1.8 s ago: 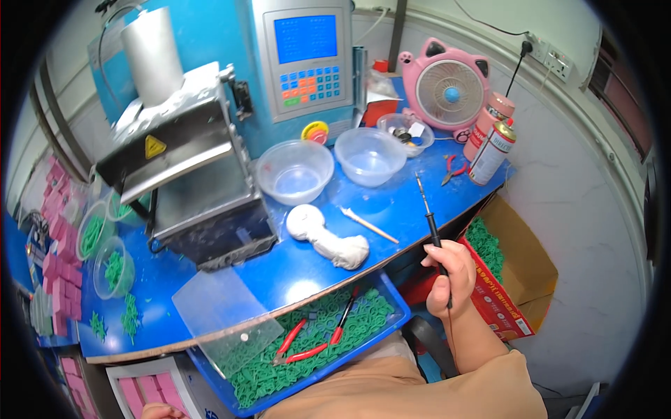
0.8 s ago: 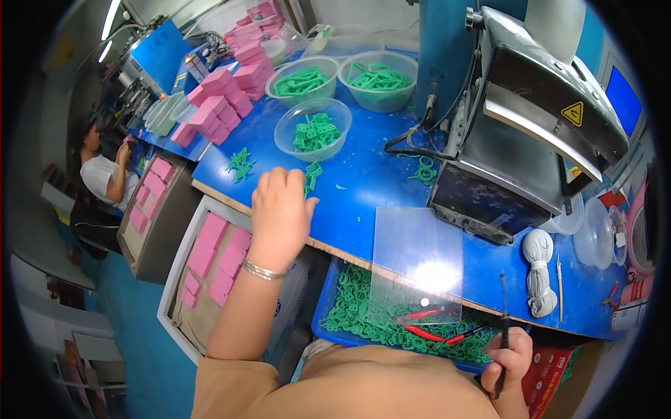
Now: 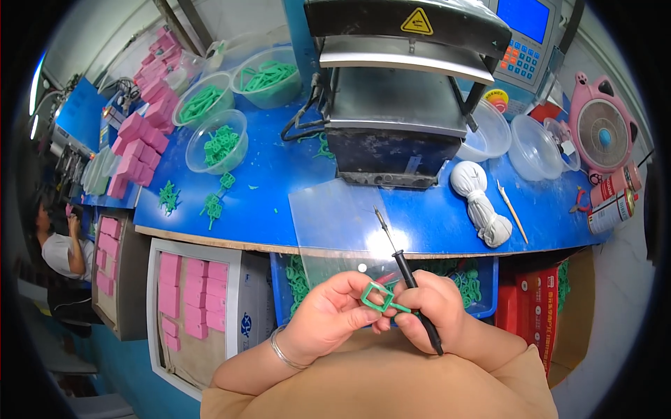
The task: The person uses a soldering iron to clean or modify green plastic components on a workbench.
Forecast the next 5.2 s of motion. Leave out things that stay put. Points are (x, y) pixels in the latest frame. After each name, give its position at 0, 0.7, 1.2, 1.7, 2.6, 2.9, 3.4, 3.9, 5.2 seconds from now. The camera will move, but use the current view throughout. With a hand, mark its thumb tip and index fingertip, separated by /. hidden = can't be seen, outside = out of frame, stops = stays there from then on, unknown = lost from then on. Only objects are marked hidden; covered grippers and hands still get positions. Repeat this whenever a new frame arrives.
black soldering iron: (407, 274) (411, 274) (409, 275) (415, 270) (410, 307) (380, 300) (349, 230) (338, 215) (326, 222)
green plastic frame with stem: (379, 297) (376, 311) (379, 311) (383, 312) (331, 295) (322, 296) (298, 252) (287, 241) (298, 250)
left hand: (373, 313)/(373, 293) (371, 329)/(381, 288) (370, 337)/(378, 285) (368, 334)/(371, 300) (307, 297)/(329, 265) (299, 291)/(315, 257) (272, 244)/(283, 212) (267, 228)/(279, 207) (270, 230)/(285, 210)
right hand: (388, 321)/(396, 301) (391, 319)/(398, 304) (394, 320)/(399, 307) (398, 309)/(404, 299) (403, 333)/(412, 315) (381, 322)/(379, 306) (356, 252)/(346, 236) (344, 243)/(338, 218) (335, 239)/(328, 219)

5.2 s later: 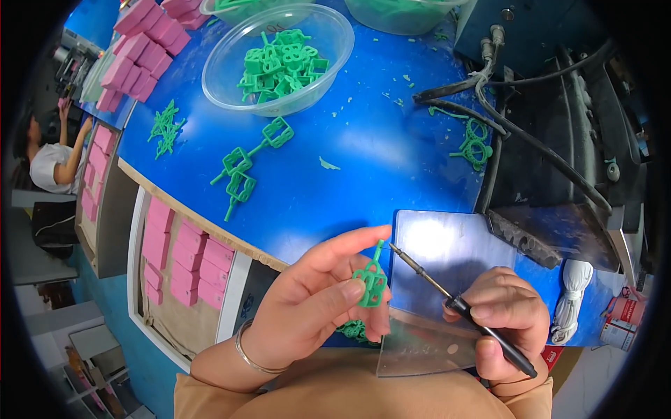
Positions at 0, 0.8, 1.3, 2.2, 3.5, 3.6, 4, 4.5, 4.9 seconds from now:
black soldering iron: (461, 308) (464, 328) (459, 329) (459, 329) (461, 328) (458, 329) (456, 328) (467, 324) (460, 316)
left hand: (359, 285)/(379, 229) (359, 283)/(371, 227) (356, 280)/(371, 226) (358, 279)/(369, 228) (357, 280)/(368, 228) (356, 280)/(367, 229) (356, 282)/(369, 226) (348, 280)/(369, 226) (346, 278)/(372, 231)
right hand: (465, 341)/(473, 313) (470, 361)/(484, 336) (461, 357)/(475, 332) (464, 356)/(476, 332) (465, 356)/(478, 333) (463, 357)/(477, 333) (459, 355)/(471, 330) (471, 355)/(480, 327) (460, 346)/(469, 318)

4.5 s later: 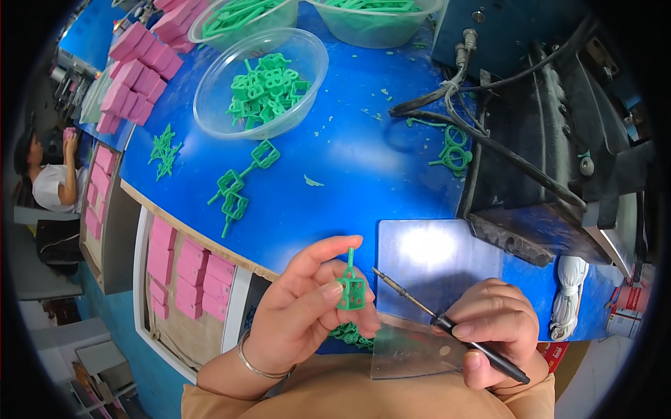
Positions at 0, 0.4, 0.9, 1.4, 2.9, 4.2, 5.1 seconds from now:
black soldering iron: (449, 326) (442, 318) (473, 314) (457, 324) (472, 313) (482, 331) (464, 338)
green plastic frame with stem: (351, 290) (349, 295) (358, 295) (360, 286) (306, 201) stops
green plastic frame with stem: (264, 155) (264, 155) (264, 155) (264, 155) (264, 155) (378, 286) (378, 286)
left hand: (334, 287)/(353, 237) (331, 285)/(356, 241) (351, 303)/(367, 250) (362, 305)/(352, 234) (264, 179)/(247, 152) (381, 313)/(391, 258) (381, 315)/(387, 259)
right hand: (455, 355)/(463, 328) (445, 347)/(450, 320) (484, 356)/(486, 326) (464, 358)/(466, 336) (471, 346)/(472, 315) (488, 370)/(490, 346) (466, 367)/(469, 347)

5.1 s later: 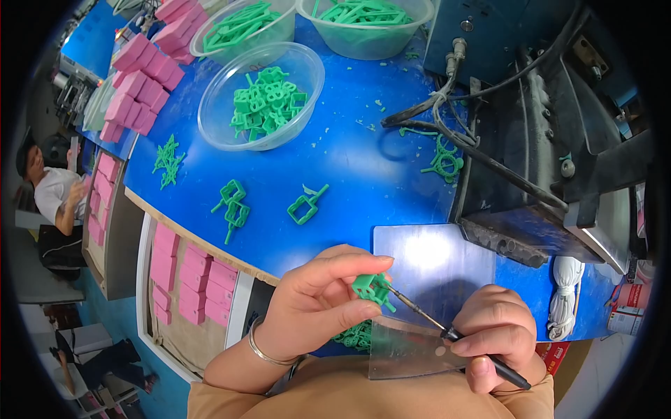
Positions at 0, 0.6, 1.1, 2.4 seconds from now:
black soldering iron: (456, 336) (457, 336) (457, 336) (470, 342)
left hand: (376, 316)/(381, 263) (376, 315)/(382, 260) (378, 316)/(382, 261) (372, 308)/(374, 251)
right hand: (459, 365)/(461, 345) (458, 362)/(460, 346) (457, 362)/(458, 346) (493, 354)/(476, 348)

